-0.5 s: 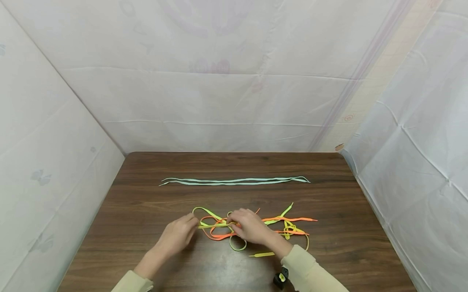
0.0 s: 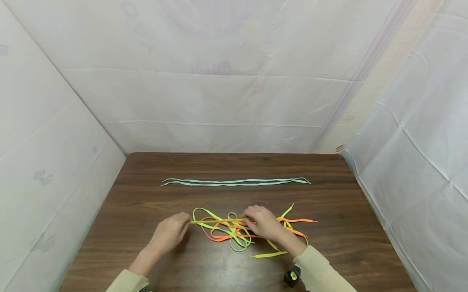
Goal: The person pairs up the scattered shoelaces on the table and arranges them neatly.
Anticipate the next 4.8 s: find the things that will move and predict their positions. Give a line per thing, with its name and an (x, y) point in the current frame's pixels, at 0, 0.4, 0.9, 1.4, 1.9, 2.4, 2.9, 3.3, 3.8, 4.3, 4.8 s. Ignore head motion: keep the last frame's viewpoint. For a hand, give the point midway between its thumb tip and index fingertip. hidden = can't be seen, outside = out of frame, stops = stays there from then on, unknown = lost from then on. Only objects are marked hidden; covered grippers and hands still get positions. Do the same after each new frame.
yellow shoelace: (235, 220) (235, 216) (235, 215) (234, 215) (232, 209) (232, 205) (232, 201) (232, 199) (234, 199) (235, 197) (235, 194)
left hand: (182, 224) (172, 221) (163, 220) (156, 217) (154, 215) (152, 210) (149, 205) (145, 202) (142, 204) (143, 202) (147, 197)
right hand: (236, 222) (251, 218) (267, 217) (277, 216) (284, 210) (292, 205) (299, 201) (306, 201) (312, 198) (312, 194) (310, 192)

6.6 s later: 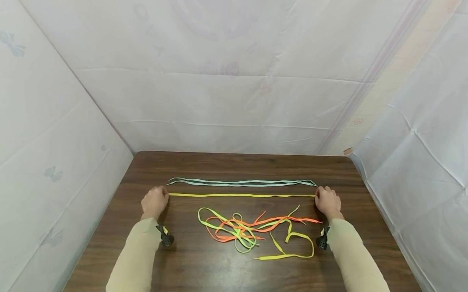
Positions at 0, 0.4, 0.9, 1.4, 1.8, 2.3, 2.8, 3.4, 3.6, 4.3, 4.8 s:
yellow shoelace: (313, 245) (313, 245) (313, 245) (313, 245) (313, 245) (313, 245) (313, 245) (313, 245) (313, 245) (305, 263) (306, 265)
left hand: (159, 196) (158, 194) (158, 192) (176, 197) (196, 203) (223, 216) (247, 233) (262, 257) (262, 260) (261, 259) (265, 256)
right hand: (312, 197) (312, 197) (311, 197) (308, 201) (301, 206) (295, 214) (290, 223) (284, 233) (283, 235) (284, 238) (285, 239)

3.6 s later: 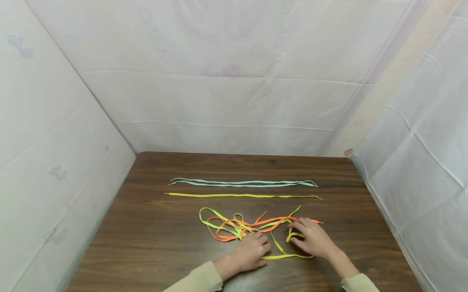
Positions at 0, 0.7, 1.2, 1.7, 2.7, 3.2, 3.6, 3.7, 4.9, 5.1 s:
yellow shoelace: (306, 256) (303, 257) (303, 258) (300, 254) (285, 231) (278, 227) (268, 222) (268, 221) (254, 213) (250, 213)
left hand: (263, 259) (262, 258) (266, 256) (260, 245) (220, 227) (207, 223) (197, 221) (196, 221) (169, 212) (165, 211)
right hand: (284, 235) (285, 238) (286, 239) (289, 235) (297, 231) (298, 228) (299, 224) (300, 223) (311, 218) (313, 217)

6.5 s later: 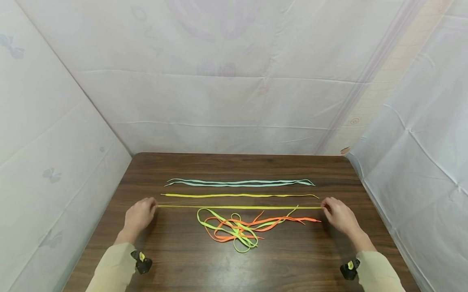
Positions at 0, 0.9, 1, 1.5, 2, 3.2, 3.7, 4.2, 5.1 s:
yellow shoelace: (240, 208) (240, 199) stops
left hand: (149, 207) (154, 199) (154, 198) (156, 197) (158, 198) (159, 196) (169, 199) (180, 206) (219, 228)
right hand: (318, 209) (314, 199) (314, 198) (311, 196) (311, 199) (312, 199) (307, 197) (296, 200) (271, 209)

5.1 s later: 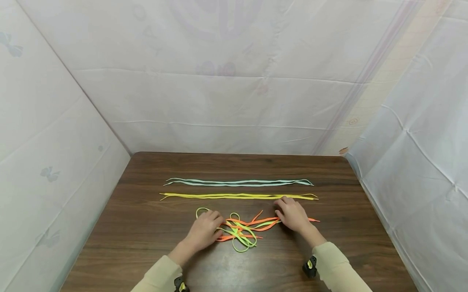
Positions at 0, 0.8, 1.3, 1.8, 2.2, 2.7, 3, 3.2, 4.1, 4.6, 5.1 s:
neon green shoelace: (226, 223) (226, 223) (210, 210) (221, 218) (219, 217) (220, 217) (220, 217) (219, 216) (217, 219) (220, 215) (224, 212)
left hand: (218, 228) (230, 236) (225, 229) (207, 220) (195, 219) (186, 221) (181, 222) stops
right hand: (269, 209) (257, 216) (250, 222) (244, 224) (237, 221) (228, 217) (222, 218) (217, 217) (218, 220) (219, 216) (224, 212)

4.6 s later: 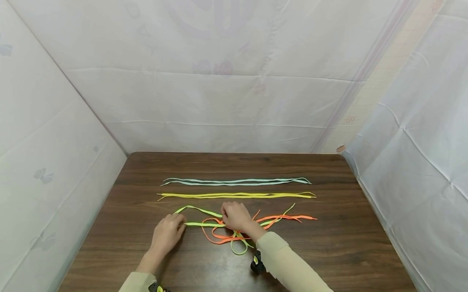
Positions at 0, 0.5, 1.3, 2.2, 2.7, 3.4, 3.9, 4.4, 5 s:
neon green shoelace: (218, 215) (222, 212) (227, 212) (230, 210) (231, 211) (232, 210) (232, 208) (233, 207) (235, 204)
left hand: (178, 226) (177, 224) (171, 220) (167, 219) (164, 219) (157, 218) (152, 213) (148, 209) (149, 205)
right hand: (217, 216) (222, 211) (236, 210) (256, 208) (270, 207) (288, 205) (298, 203) (306, 203) (309, 199)

